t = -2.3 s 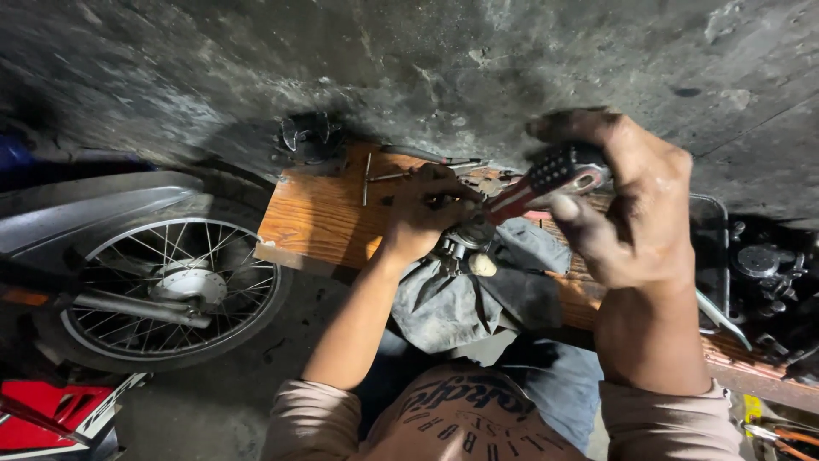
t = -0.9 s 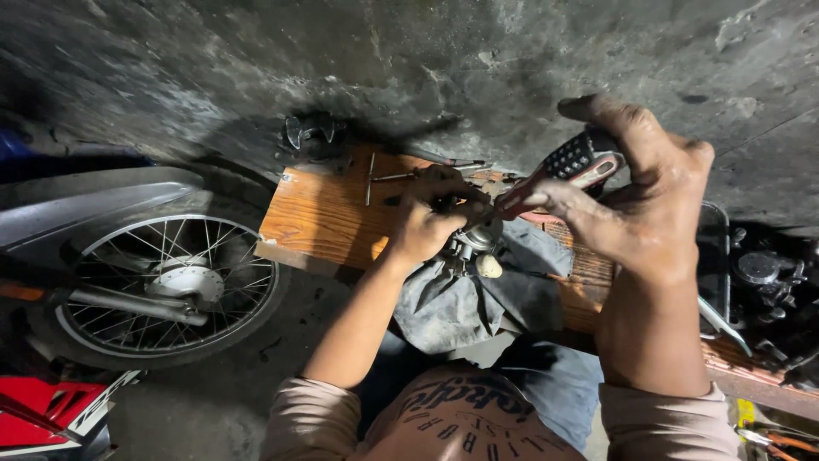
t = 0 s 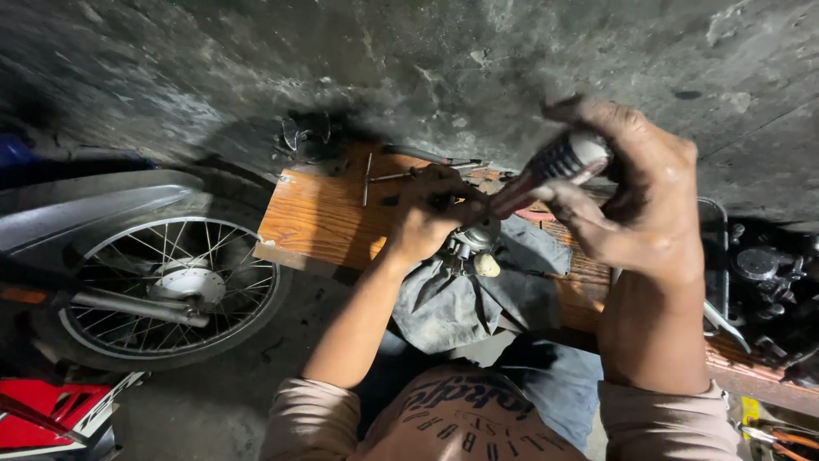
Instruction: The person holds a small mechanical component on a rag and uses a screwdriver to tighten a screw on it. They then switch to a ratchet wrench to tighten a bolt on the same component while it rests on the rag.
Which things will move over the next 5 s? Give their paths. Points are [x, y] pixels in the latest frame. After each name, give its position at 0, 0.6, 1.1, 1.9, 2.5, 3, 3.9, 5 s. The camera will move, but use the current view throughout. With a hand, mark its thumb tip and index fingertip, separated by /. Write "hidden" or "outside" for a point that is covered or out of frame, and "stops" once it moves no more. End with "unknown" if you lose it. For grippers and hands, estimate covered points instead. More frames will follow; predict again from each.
screwdriver with stars-and-stripes handle: [535, 182] [557, 178] [562, 193] [559, 197] [564, 195] [563, 194] [565, 201] [564, 201]
left hand: [478, 208]/[480, 196] [479, 202]/[482, 195] [478, 207]/[489, 199] [492, 221]/[494, 208] [488, 220]/[493, 209] [489, 220]/[495, 210] [488, 217]/[494, 205] [482, 219]/[491, 206]
right hand: [554, 181]/[566, 119] [582, 153]/[584, 104] [597, 191]/[589, 140] [600, 191]/[590, 147] [595, 188]/[603, 137] [602, 194]/[600, 138] [580, 183]/[591, 146] [574, 188]/[608, 156]

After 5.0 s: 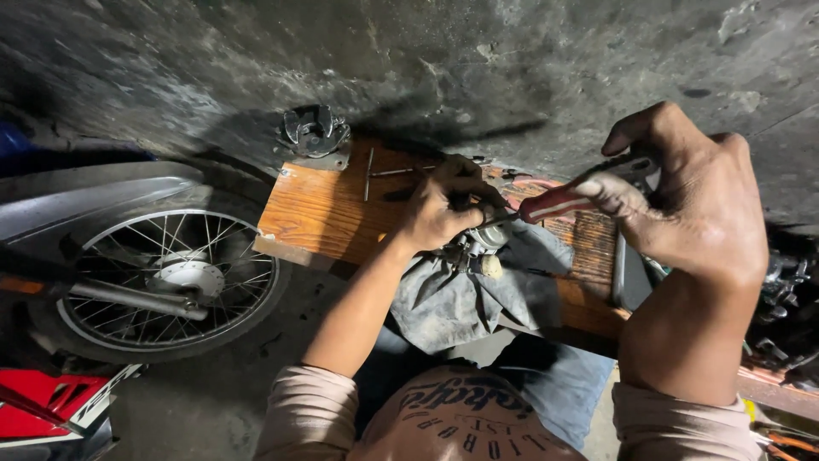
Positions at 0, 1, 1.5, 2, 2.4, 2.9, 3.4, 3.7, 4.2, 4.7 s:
right hand: [581, 184]/[617, 152] [590, 198]/[616, 148] [597, 199]/[598, 149] [619, 211]/[626, 125] [578, 194]/[608, 153] [581, 193]/[608, 170] [586, 188]/[612, 160] [614, 212]/[626, 123] [596, 204]/[609, 129] [582, 198]/[602, 140]

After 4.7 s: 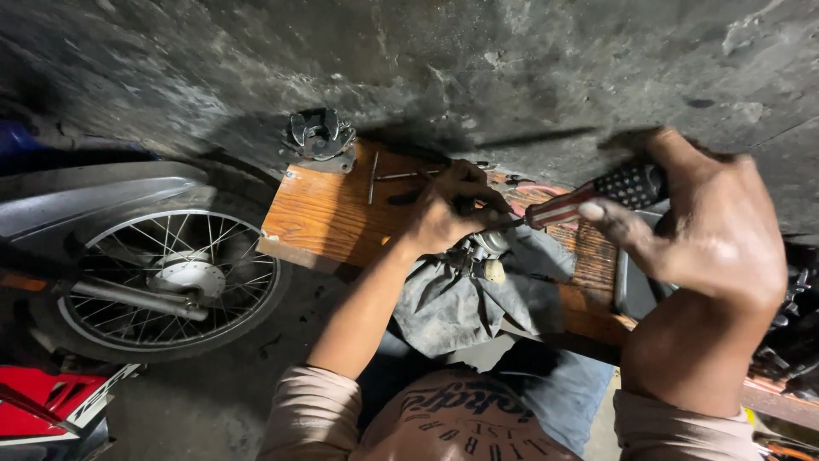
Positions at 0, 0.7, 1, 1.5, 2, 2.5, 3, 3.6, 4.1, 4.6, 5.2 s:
right hand: [587, 204]/[607, 148] [619, 218]/[599, 149] [583, 200]/[603, 173] [593, 202]/[616, 159] [595, 207]/[620, 152] [611, 217]/[619, 153] [610, 227]/[604, 146] [609, 232]/[613, 147] [604, 220]/[608, 142] [583, 200]/[614, 160] [582, 195]/[608, 167]

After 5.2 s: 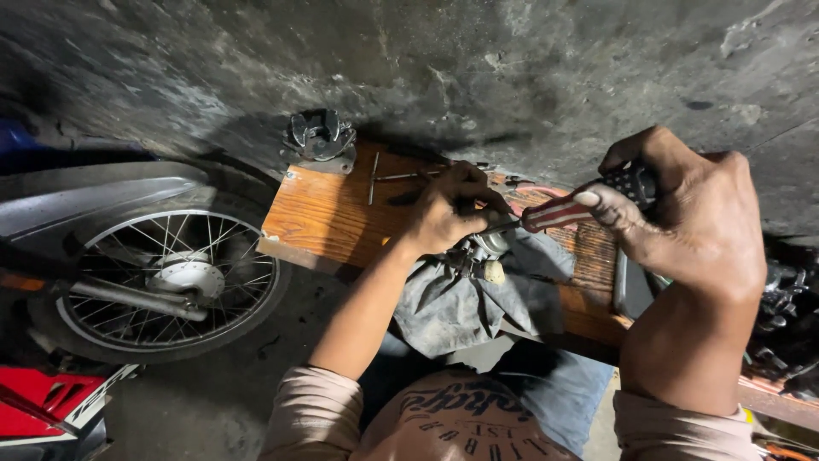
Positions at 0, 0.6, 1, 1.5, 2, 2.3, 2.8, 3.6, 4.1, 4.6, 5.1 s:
right hand: [585, 194]/[611, 167] [577, 197]/[605, 154] [588, 209]/[611, 157] [590, 205]/[615, 159] [588, 210]/[600, 165] [576, 198]/[610, 145] [585, 197]/[611, 150] [580, 204]/[611, 148] [608, 219]/[587, 155] [569, 204]/[608, 152] [577, 214]/[599, 173]

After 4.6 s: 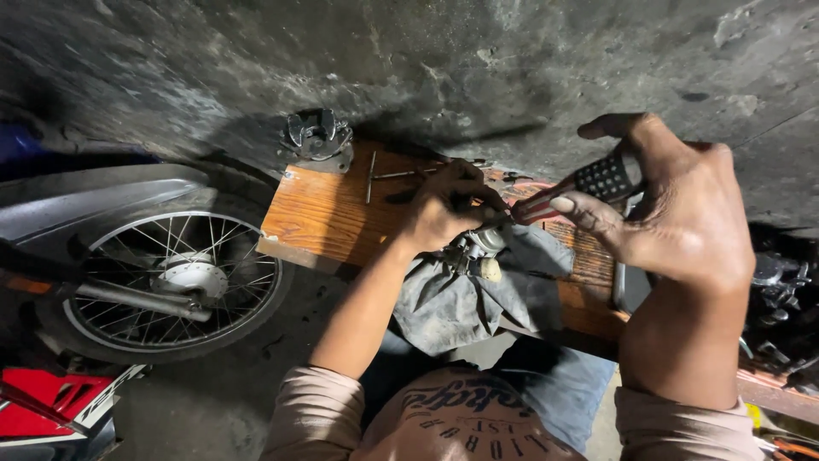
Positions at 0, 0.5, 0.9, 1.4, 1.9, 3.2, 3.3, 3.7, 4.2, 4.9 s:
screwdriver with stars-and-stripes handle: [559, 197] [562, 203] [685, 200] [654, 232] [660, 205] [610, 219] [609, 219] [609, 219] [609, 219] [608, 233]
small metal carburetor: [479, 242] [479, 242] [485, 250] [498, 236] [490, 233] [478, 222] stops
left hand: [497, 219]/[500, 208] [492, 215]/[499, 209] [506, 236]/[512, 236] [512, 233]/[521, 219] [504, 250]/[518, 240] [502, 234]/[521, 224] [501, 235]/[520, 224] [502, 235]/[520, 222] [502, 238]/[519, 225] [507, 243]/[519, 236]
right hand: [563, 199]/[601, 146] [571, 210]/[593, 168] [713, 210]/[746, 175] [678, 242]/[703, 217] [694, 221]/[728, 176] [642, 219]/[670, 191] [642, 218]/[671, 189] [640, 218]/[670, 188] [630, 214]/[668, 181] [644, 229]/[659, 200]

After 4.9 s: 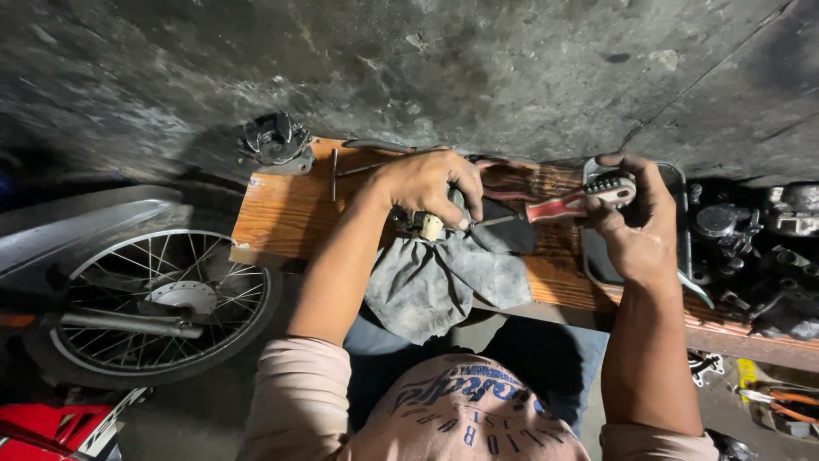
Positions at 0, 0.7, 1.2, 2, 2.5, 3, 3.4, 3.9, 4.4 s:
screwdriver with stars-and-stripes handle: [561, 206] [555, 233] [551, 245] [542, 215] [533, 192] [534, 192] [535, 201] stops
small metal carburetor: [435, 214] [434, 222] [435, 224] [425, 201] [425, 194] stops
left hand: [466, 228]/[478, 219] [466, 243]/[471, 228] [429, 303]/[436, 227] [459, 221]/[398, 183] [462, 219]/[427, 179] [457, 218]/[437, 172] stops
right hand: [592, 198]/[605, 169] [584, 216]/[592, 214] [582, 235]/[591, 230] [581, 185]/[587, 199] [563, 152]/[573, 169] [567, 165]/[574, 166] [564, 188]/[576, 173] [571, 198]/[578, 175] [569, 201]/[594, 172]

